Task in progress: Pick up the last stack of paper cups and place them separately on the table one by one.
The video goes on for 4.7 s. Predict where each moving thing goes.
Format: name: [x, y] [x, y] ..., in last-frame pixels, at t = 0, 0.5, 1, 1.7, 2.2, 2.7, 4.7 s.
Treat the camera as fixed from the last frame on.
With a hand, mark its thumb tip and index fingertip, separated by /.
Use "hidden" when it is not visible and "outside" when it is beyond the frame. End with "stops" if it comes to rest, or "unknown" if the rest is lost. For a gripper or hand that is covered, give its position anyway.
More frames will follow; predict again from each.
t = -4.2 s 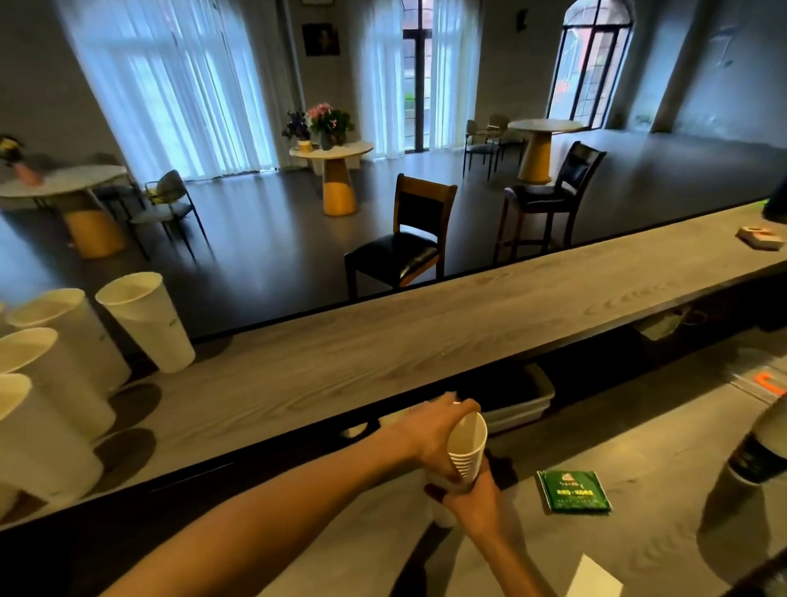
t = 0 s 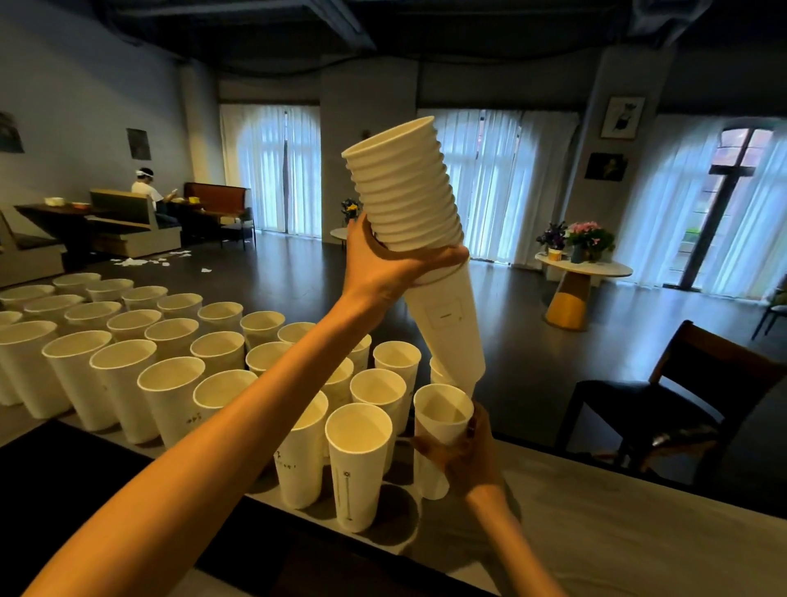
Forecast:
stack of white paper cups: [421, 252] [514, 329] [498, 325] [475, 330] [609, 371] [596, 331] hidden
white paper cup: [439, 441] [483, 433] stops
white paper cup: hidden hidden [468, 478] [423, 494] [427, 499] stops
left hand: [455, 248]/[392, 206] [534, 347]/[496, 273] [526, 358]/[490, 279] [524, 317]/[482, 265] [684, 389]/[612, 307] [645, 363]/[581, 302] unknown

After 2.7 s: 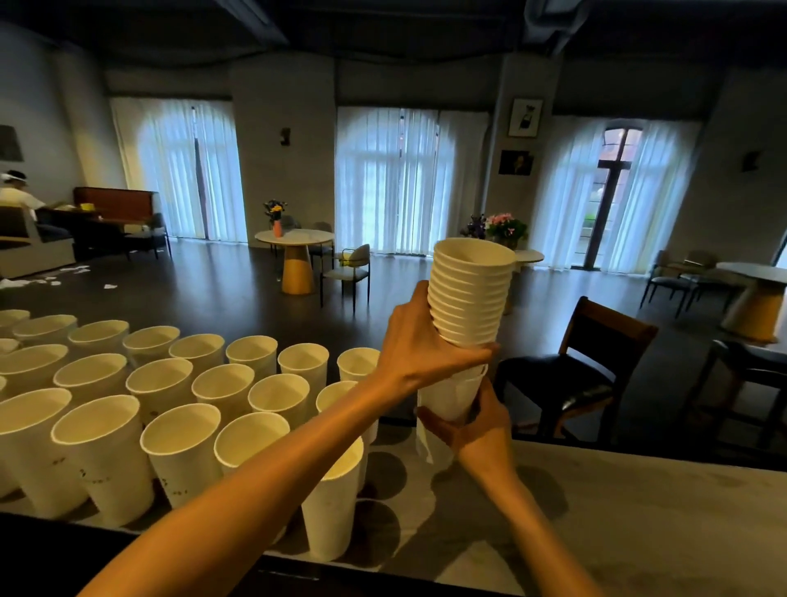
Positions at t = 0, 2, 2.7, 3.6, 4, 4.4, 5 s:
stack of white paper cups: [465, 314] hidden [400, 312] [378, 354] [412, 353] [411, 348] [338, 324]
white paper cup: [445, 412] hidden hidden hidden [426, 380] stops
white paper cup: hidden hidden [404, 458] [417, 418] stops

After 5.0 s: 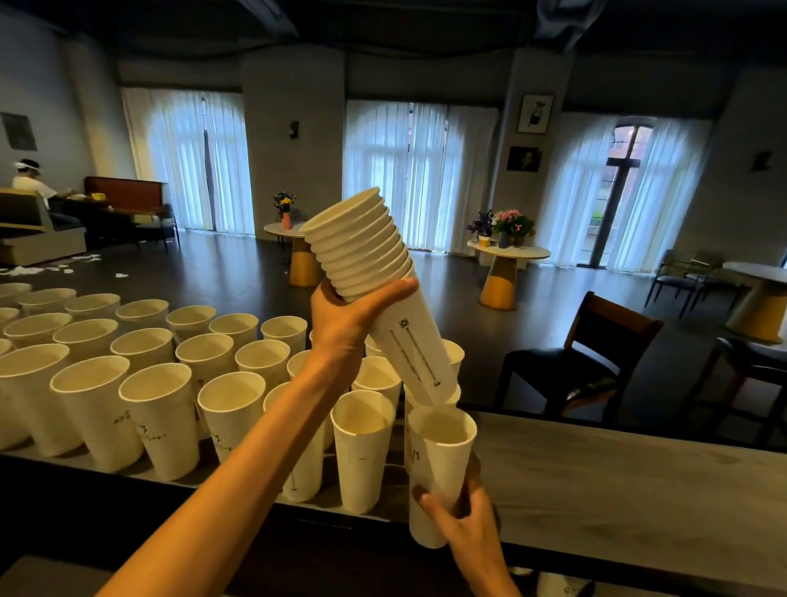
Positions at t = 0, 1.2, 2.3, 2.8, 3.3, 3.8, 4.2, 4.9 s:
stack of white paper cups: [384, 295] [466, 320] [528, 296] [460, 252] [494, 297] [591, 360] [547, 312] [533, 306]
white paper cup: [438, 474] [425, 462] stops
white paper cup: hidden hidden [518, 403] [496, 393] [487, 365] stops
white paper cup: hidden hidden hidden hidden hidden hidden [540, 402] [497, 435]
left hand: [408, 283]/[368, 257] [494, 315]/[467, 282] [567, 317]/[522, 275] [487, 243]/[444, 218] [521, 279]/[475, 249] [620, 341]/[588, 293] [584, 321]/[539, 268] [574, 285]/[527, 244]
right hand: [411, 496]/[449, 452] [458, 493]/[489, 449] [501, 442]/[519, 396] [471, 417]/[502, 385] [502, 428]/[528, 374] [585, 429]/[576, 380] [505, 438]/[532, 397] [495, 470]/[516, 427]

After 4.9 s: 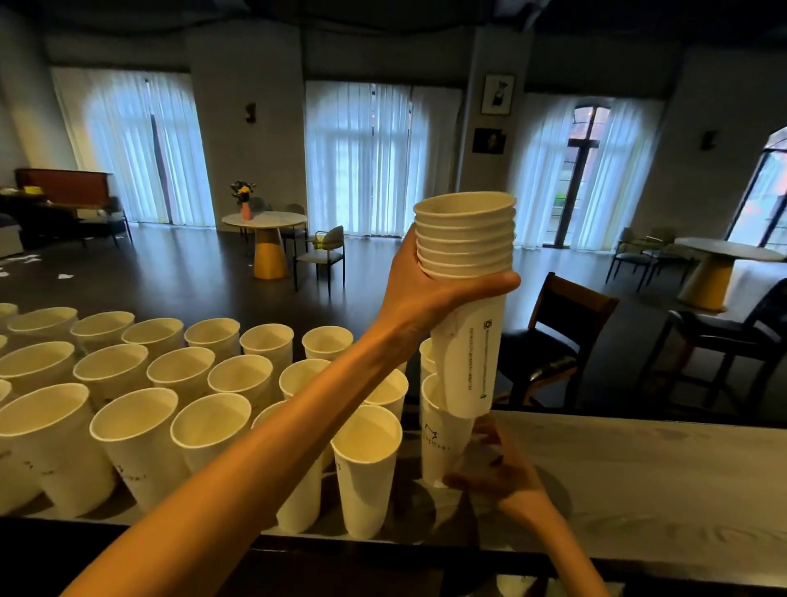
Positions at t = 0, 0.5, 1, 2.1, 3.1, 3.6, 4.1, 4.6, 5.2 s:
stack of white paper cups: [466, 302] [555, 421] [500, 362] [592, 378] [522, 297] [565, 304] [589, 370] [547, 317] [556, 318]
white paper cup: hidden hidden [480, 494] [466, 477] stops
white paper cup: hidden hidden hidden hidden [505, 387] [501, 359] stops
white paper cup: hidden hidden hidden hidden hidden hidden hidden [550, 389] [526, 428]
left hand: [505, 277]/[460, 230] [589, 401]/[555, 319] [542, 353]/[481, 268] [629, 369]/[583, 298] [548, 278]/[508, 245] [614, 268]/[554, 235] [618, 354]/[602, 289] [578, 300]/[541, 265] [568, 254]/[526, 240]
right hand: [443, 476]/[468, 426] [528, 483]/[536, 418] [442, 512]/[480, 459] [569, 437]/[587, 389] [492, 402]/[515, 376] [536, 415]/[563, 348] [576, 411]/[590, 377] [539, 422]/[563, 380] [512, 452]/[535, 411]

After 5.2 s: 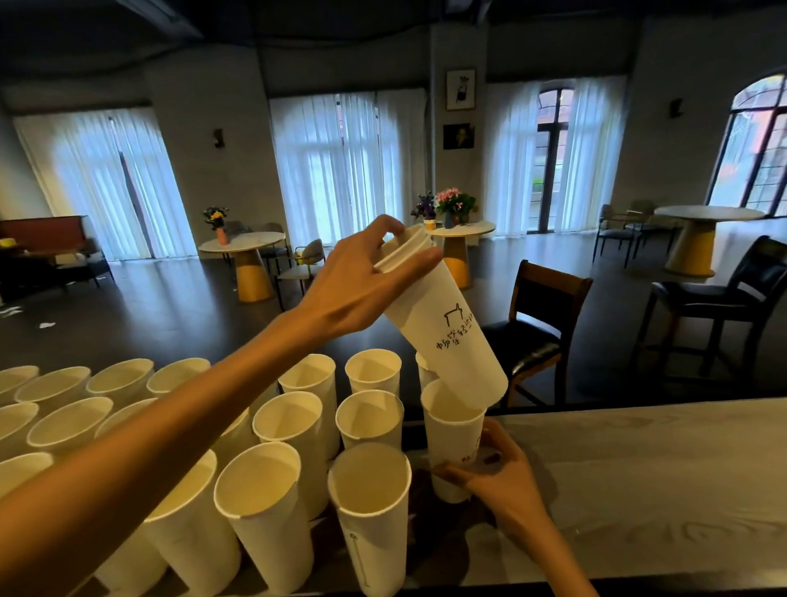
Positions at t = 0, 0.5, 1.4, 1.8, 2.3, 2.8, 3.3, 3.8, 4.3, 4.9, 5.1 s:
stack of white paper cups: [443, 320] [543, 400] [536, 338] [588, 362] [538, 318] [513, 297] [577, 333] [553, 367] [547, 315] [612, 385] [631, 478]
white paper cup: [453, 441] [455, 409] stops
white paper cup: hidden hidden hidden hidden [585, 377] [523, 384] [560, 392] stops
white paper cup: hidden hidden hidden hidden hidden hidden hidden hidden [580, 425] [576, 481] [576, 481]
left hand: [431, 248]/[409, 236] [569, 376]/[570, 300] [549, 267]/[514, 237] [622, 326]/[591, 282] [588, 302]/[541, 270] [540, 237]/[499, 231] [639, 295]/[597, 270] [614, 332]/[576, 306] [574, 228]/[525, 242] [694, 316]/[637, 293] [720, 468]/[700, 402]
right hand: [435, 472]/[463, 421] [528, 450]/[546, 383] [478, 546]/[516, 454] [565, 432]/[594, 371] [519, 414]/[555, 380] [479, 420]/[505, 393] [565, 389]/[580, 335] [528, 419]/[553, 374] [507, 453]/[540, 424] [552, 500]/[572, 472] [616, 505]/[624, 497]

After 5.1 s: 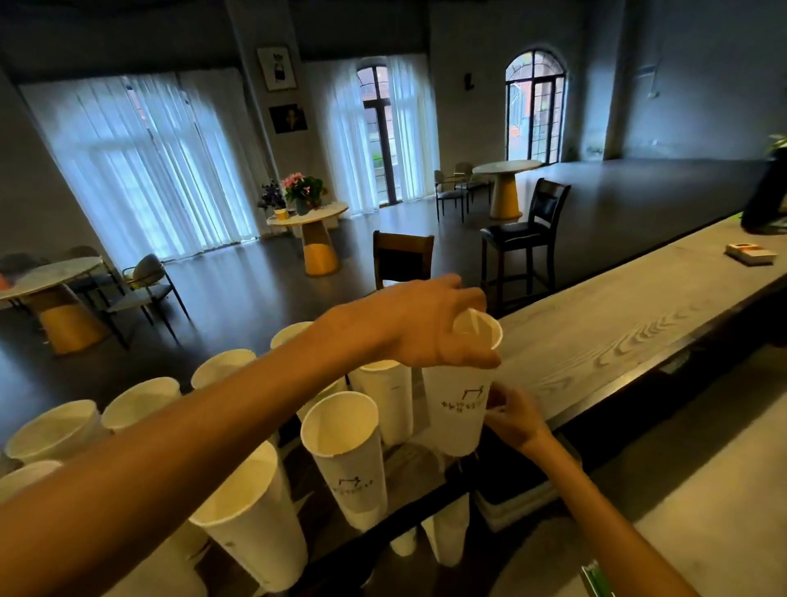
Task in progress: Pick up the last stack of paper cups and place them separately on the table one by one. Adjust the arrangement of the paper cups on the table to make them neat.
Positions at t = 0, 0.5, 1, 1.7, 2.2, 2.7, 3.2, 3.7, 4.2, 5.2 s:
stack of white paper cups: [459, 384] [440, 430] [426, 432] [426, 426] [426, 426] [426, 426] hidden hidden hidden hidden
left hand: [498, 351]/[485, 308] [460, 411]/[473, 360] [437, 419]/[463, 367] [339, 365]/[343, 295] [260, 388]/[259, 331] outside unknown
right hand: [466, 411]/[470, 402] [465, 449]/[466, 426] [458, 448]/[459, 429] [464, 464]/[452, 435] [474, 446]/[464, 413] [381, 499]/[382, 479] outside unknown

